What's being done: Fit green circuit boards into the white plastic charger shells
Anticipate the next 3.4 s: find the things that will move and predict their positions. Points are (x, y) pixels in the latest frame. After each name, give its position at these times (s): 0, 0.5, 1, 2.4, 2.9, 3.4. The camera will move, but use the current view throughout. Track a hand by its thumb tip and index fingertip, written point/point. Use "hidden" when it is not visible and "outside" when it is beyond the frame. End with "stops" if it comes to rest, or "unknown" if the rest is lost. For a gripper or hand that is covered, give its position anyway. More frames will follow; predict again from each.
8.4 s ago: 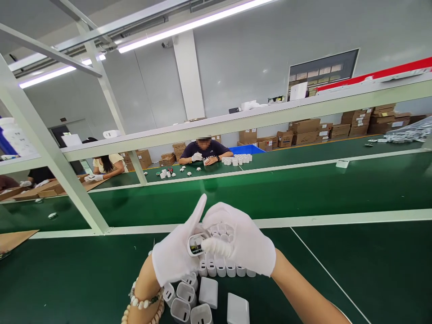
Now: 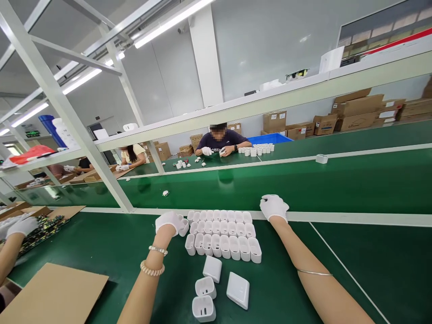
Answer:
white charger shell: hidden hidden hidden (170, 217) (177, 218) (182, 233)
green circuit board with white pad: (165, 193) (165, 193) (165, 193) (165, 193) (171, 198) (130, 232)
left hand: (184, 222)/(177, 223) (177, 220)/(170, 224) (175, 226)/(179, 216) (177, 220)/(177, 217) (181, 222)/(174, 207) (188, 243)/(186, 225)

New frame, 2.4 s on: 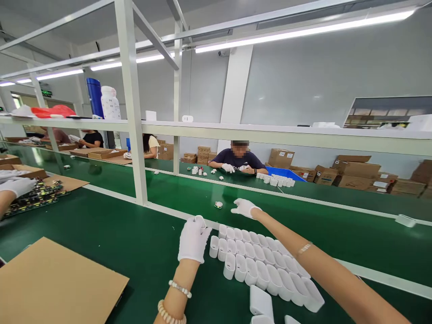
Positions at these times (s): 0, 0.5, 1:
white charger shell: (200, 224) (211, 228) (235, 251)
green circuit board with white pad: (218, 204) (221, 205) (295, 249)
left hand: (209, 231)/(207, 227) (215, 235)/(208, 215) (249, 267)/(236, 242)

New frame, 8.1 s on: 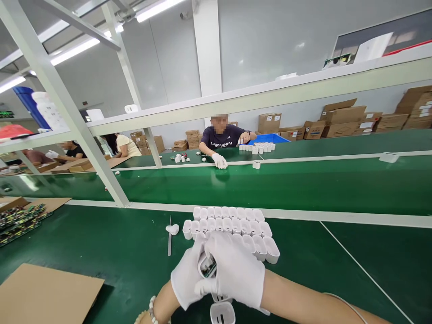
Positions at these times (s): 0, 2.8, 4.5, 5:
white charger shell: (207, 265) outside stops
white charger shell: (220, 296) (190, 215) stops
white charger shell: hidden (224, 269) (182, 246) (183, 243)
left hand: (222, 272)/(215, 249) (194, 211)/(191, 221) (171, 255)/(183, 248) unknown
right hand: (198, 286)/(209, 266) (261, 193)/(259, 185) (256, 192)/(259, 185) (259, 194)/(259, 188)

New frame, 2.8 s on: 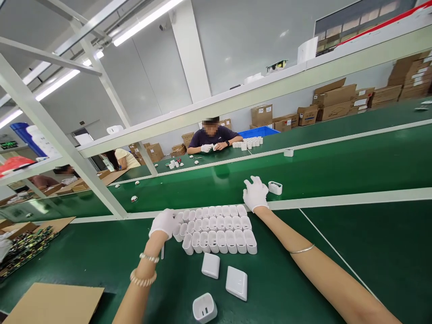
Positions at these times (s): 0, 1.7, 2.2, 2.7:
white charger shell: (205, 308) hidden hidden (172, 243)
white charger shell: (211, 265) (176, 249) (178, 246) (179, 243)
left hand: (181, 215)/(179, 225) (164, 258)/(176, 251) unknown

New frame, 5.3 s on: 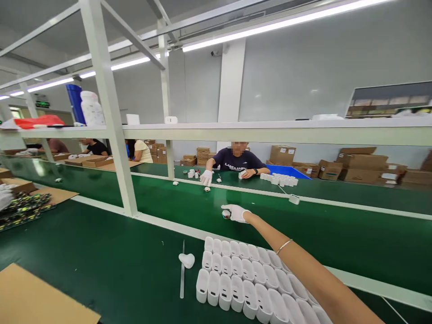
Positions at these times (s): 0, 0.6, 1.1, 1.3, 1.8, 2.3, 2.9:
green circuit board with white pad: (226, 213) (236, 226) hidden hidden outside outside outside
right hand: (225, 213)/(224, 211) (230, 219)/(231, 218) (324, 261)/(320, 257) outside outside outside outside

